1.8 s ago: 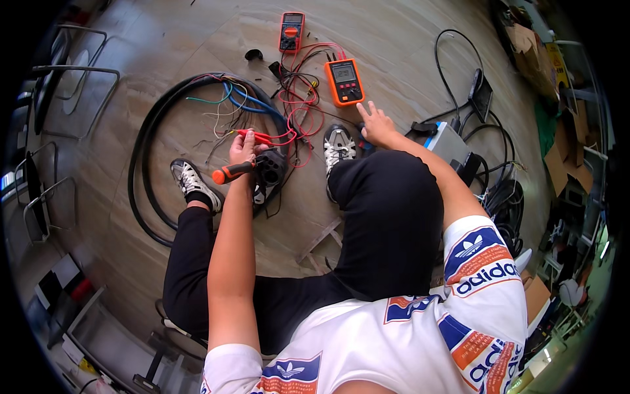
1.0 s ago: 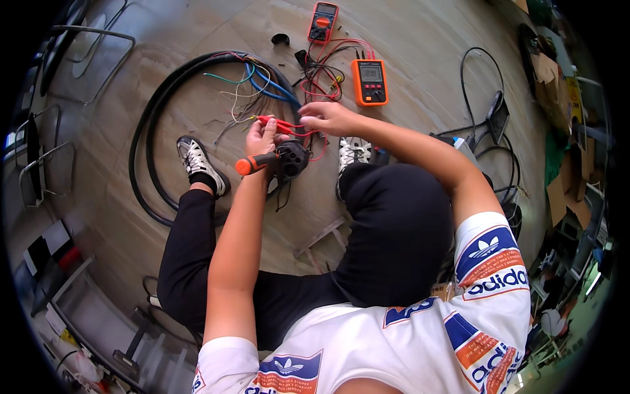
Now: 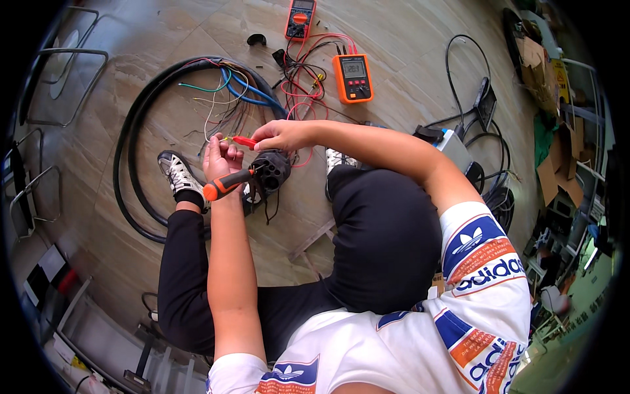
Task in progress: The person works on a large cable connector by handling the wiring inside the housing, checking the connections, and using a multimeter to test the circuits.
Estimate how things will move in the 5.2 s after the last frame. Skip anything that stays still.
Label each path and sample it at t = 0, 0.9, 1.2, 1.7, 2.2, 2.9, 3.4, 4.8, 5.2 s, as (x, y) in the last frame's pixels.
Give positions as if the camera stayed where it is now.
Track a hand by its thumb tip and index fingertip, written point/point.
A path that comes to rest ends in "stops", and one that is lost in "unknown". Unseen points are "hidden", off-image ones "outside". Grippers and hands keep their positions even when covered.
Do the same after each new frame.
black and white charging connector with cable: (269, 170) (275, 168) (275, 172) (283, 174) (291, 173) (283, 169) (284, 165) (281, 172) (280, 169)
orange and black screwdriver: (227, 183) (236, 176) (239, 182) (259, 193) (283, 205) (266, 199) (247, 198) (208, 181) (208, 181)
black test clip with lead: hidden hidden hidden hidden hidden hidden (264, 217) (217, 175) (225, 181)
left hand: (211, 136)/(219, 134) (208, 150)/(210, 146) (242, 186)/(238, 163) (297, 198)/(264, 170) (299, 202)/(276, 181) (285, 206)/(271, 194) (278, 212)/(260, 202) (218, 181)/(216, 180) (229, 184)/(224, 182)
right hand: (255, 151)/(251, 151) (258, 148)/(258, 149) (258, 152)/(259, 152) (259, 159)/(264, 150) (260, 152)/(264, 141) (255, 158)/(254, 147) stops

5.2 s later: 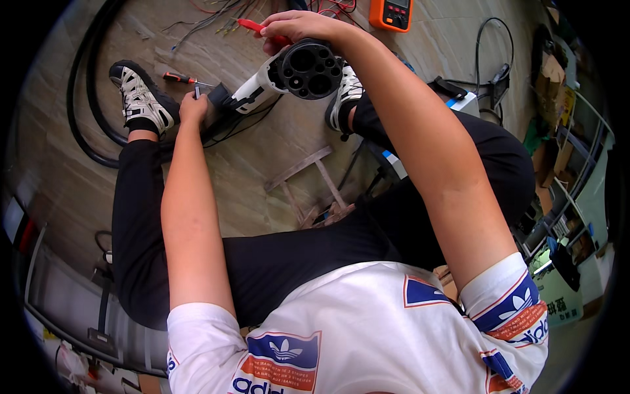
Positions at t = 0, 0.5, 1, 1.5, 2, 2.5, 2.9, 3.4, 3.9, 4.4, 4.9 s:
black and white charging connector with cable: (290, 72) (284, 65) (287, 59) (282, 59) (285, 69) (287, 86) (283, 87) (285, 84) (285, 79) (290, 80) (291, 78)
red test probes with leads: (253, 27) (252, 24) (253, 20) (251, 23) (252, 33) outside (400, 63) (351, 57) (347, 54) (348, 57) (347, 61)
left hand: (202, 95)/(195, 94) (198, 56)/(188, 56) (431, 371)/(435, 352) (346, 317)/(363, 280) (295, 168)/(312, 127) (300, 184)/(298, 166) (295, 188)/(294, 173) (292, 192)/(291, 179) (295, 186)/(288, 157) (299, 157)/(276, 97) (302, 151)/(278, 82)
right hand: (259, 34)/(254, 41) (255, 34)/(252, 36) (259, 27)/(254, 30) (263, 31)/(257, 32) (259, 42)/(256, 42) (284, 11)/outside (403, 90)/(408, 65) (340, 70)/(327, 48) (336, 68)/(322, 46) (337, 71)/(325, 48) (339, 74)/(326, 53)

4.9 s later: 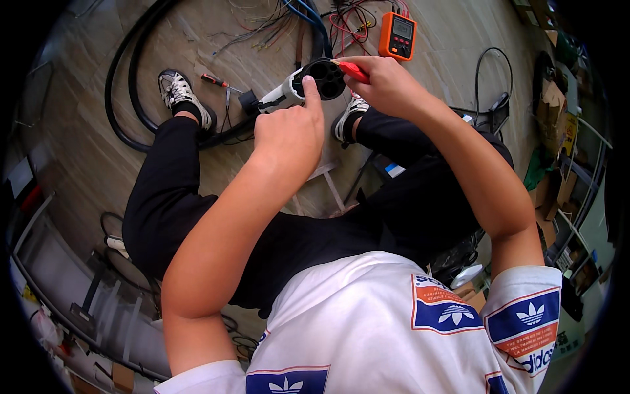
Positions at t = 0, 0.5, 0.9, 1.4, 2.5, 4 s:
black and white charging connector with cable: (311, 80) (307, 82) (307, 81) (305, 71) (313, 94) (312, 89)
red test probes with leads: (353, 72) (355, 74) (360, 74) (363, 84) (359, 113) (365, 128)
left hand: (313, 137)/(301, 81) (314, 149)/(302, 89) (313, 150)/(309, 91) (298, 128)/(309, 84) (314, 146)/(320, 121) (313, 151)/(312, 110)
right hand: (346, 80)/(339, 66) (349, 82)/(339, 66) (350, 80)/(339, 64) (352, 87)/(346, 61) (366, 120)/(348, 90) (381, 136)/(385, 131)

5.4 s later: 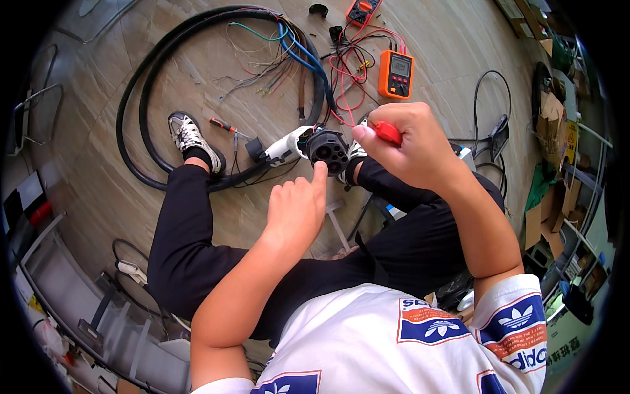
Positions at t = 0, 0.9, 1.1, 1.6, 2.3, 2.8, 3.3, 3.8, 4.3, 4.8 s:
red test probes with leads: (387, 132) (395, 124) (402, 125) (397, 128) (395, 127) (392, 128) (396, 128) (396, 125) (404, 119) (419, 116)
left hand: (317, 200)/(314, 165) (317, 198)/(315, 164) (318, 199)/(316, 166) (318, 199)/(315, 167) (318, 199)/(315, 165) (317, 198)/(314, 167) (317, 198)/(315, 167) (318, 199)/(316, 167) (316, 195)/(320, 163) (326, 189)/(325, 164)
right hand: (357, 137)/(382, 142) (370, 125)/(391, 131) (370, 127)/(392, 133) (367, 129)/(387, 132) (364, 128)/(386, 131) (365, 131)/(386, 133) (367, 130)/(387, 132) (367, 127)/(387, 130) (375, 121)/(394, 130) (385, 112)/(403, 132)

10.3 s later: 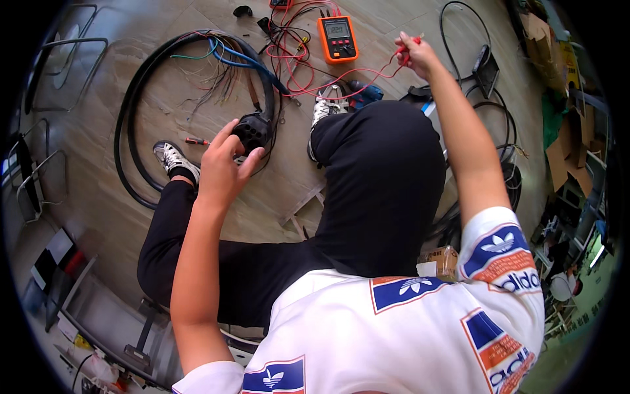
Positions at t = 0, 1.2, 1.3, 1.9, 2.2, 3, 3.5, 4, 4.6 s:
black and white charging connector with cable: (252, 133) (207, 227) (199, 234) (176, 255) (187, 256) (176, 226) (170, 216) (179, 217) (181, 220)
red test probes with leads: (408, 47) hidden hidden hidden (396, 74) stops
left hand: (258, 150)/(237, 144) (191, 258)/(191, 214) (183, 266)/(183, 221) (156, 340)/(131, 283) (154, 326)/(137, 273) (129, 237)/(125, 211) (120, 223)/(124, 189) (128, 223)/(135, 190) (133, 225)/(136, 198)
right hand: (397, 34)/(395, 43) (248, 125)/(239, 87) (244, 203)/(228, 157) (254, 242)/(238, 223) (270, 245)/(246, 220) (248, 252)/(234, 208) (248, 240)/(228, 201) (248, 245)/(234, 203) (254, 248)/(237, 207)

